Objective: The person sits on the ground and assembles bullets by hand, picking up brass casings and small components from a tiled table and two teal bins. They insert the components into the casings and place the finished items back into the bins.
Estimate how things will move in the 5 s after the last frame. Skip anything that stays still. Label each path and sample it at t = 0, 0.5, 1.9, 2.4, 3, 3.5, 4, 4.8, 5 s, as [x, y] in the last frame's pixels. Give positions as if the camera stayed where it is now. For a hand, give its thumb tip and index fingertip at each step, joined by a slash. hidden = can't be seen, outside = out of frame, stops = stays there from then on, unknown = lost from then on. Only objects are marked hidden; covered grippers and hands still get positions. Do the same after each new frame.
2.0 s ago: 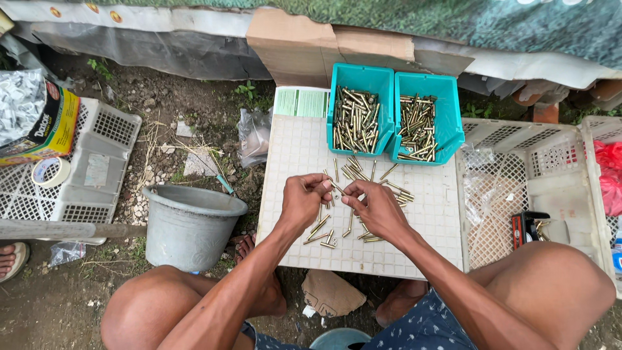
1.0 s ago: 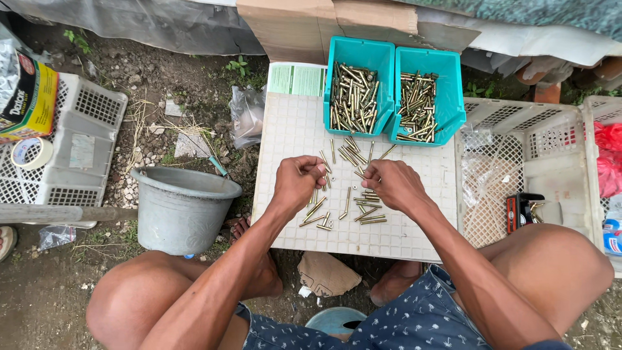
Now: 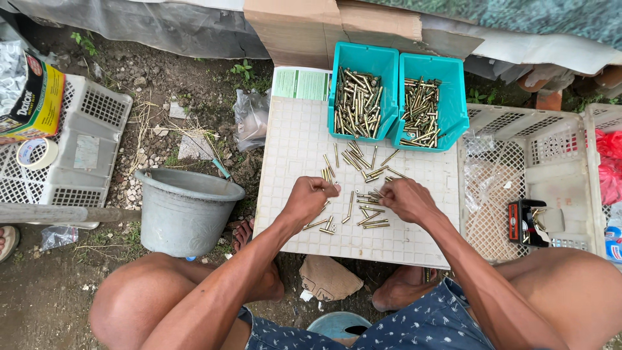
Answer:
brass bolt-like pin: [376, 197] [358, 184] [345, 183] [347, 184] [346, 182] [337, 189] stops
small metal washer: [337, 185] hidden hidden hidden hidden [325, 182] [329, 182] [330, 176] [330, 175]
left hand: [337, 190]/[337, 195] [341, 168]/[344, 167] [346, 171]/[343, 171] [346, 173]/[345, 174] [323, 170]/[330, 173] [325, 182]/[334, 168] [330, 180]/[341, 167] [341, 178]/[346, 170] [341, 177]/[344, 170]
right hand: [382, 205]/[384, 201] [356, 196]/[355, 189] [349, 196]/[343, 190] [350, 201]/[346, 187] [352, 197]/[349, 191] [350, 205]/[344, 201] [347, 205]/[342, 201] [343, 198]/[344, 192] [345, 199]/[342, 192]

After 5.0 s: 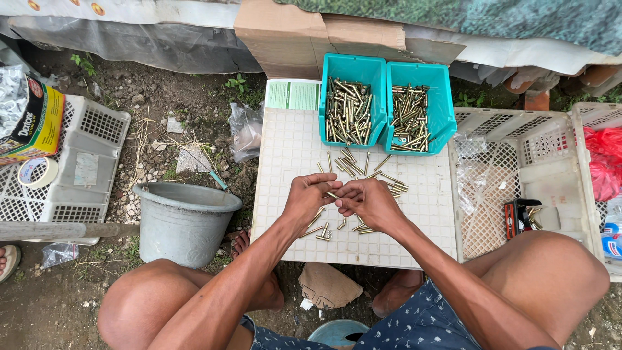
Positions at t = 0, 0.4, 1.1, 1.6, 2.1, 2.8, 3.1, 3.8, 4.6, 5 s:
brass bolt-like pin: [331, 194] [331, 192] [332, 187] [331, 188] [335, 186] [335, 186] [337, 185] [347, 182] [329, 161] [285, 138]
left hand: [332, 184]/[336, 177] [319, 172]/[328, 167] [323, 176]/[329, 166] [321, 178]/[329, 167] [325, 175]/[332, 163] [339, 184]/[337, 165] [343, 186]/[337, 162] [344, 183]/[341, 165] [335, 163]/[337, 154] [291, 146]/[297, 142]
right hand: [337, 205]/[334, 198] [342, 204]/[338, 199] [343, 200]/[339, 195] [341, 200]/[337, 196] [339, 202]/[336, 193] [336, 195]/[336, 188] [336, 193]/[337, 185] [339, 189]/[339, 183] [331, 173]/[332, 162] [328, 165]/[325, 162]

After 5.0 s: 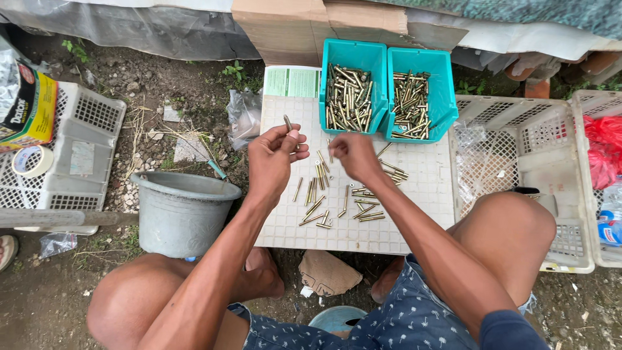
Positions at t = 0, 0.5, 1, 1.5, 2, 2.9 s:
brass bolt-like pin: [288, 123] [295, 142] [307, 145] [306, 151] [336, 158] [358, 154]
left hand: [294, 131]/[300, 128] [299, 148]/[299, 140] [310, 150]/[310, 141] [306, 157]/[307, 149] [333, 163]/[336, 153] [355, 159]/[359, 148]
right hand: [330, 152]/[327, 149] [320, 160]/[322, 157] [318, 160]/[320, 158] [320, 157]/[318, 152] [343, 158]/[343, 153] [370, 145]/[372, 140]

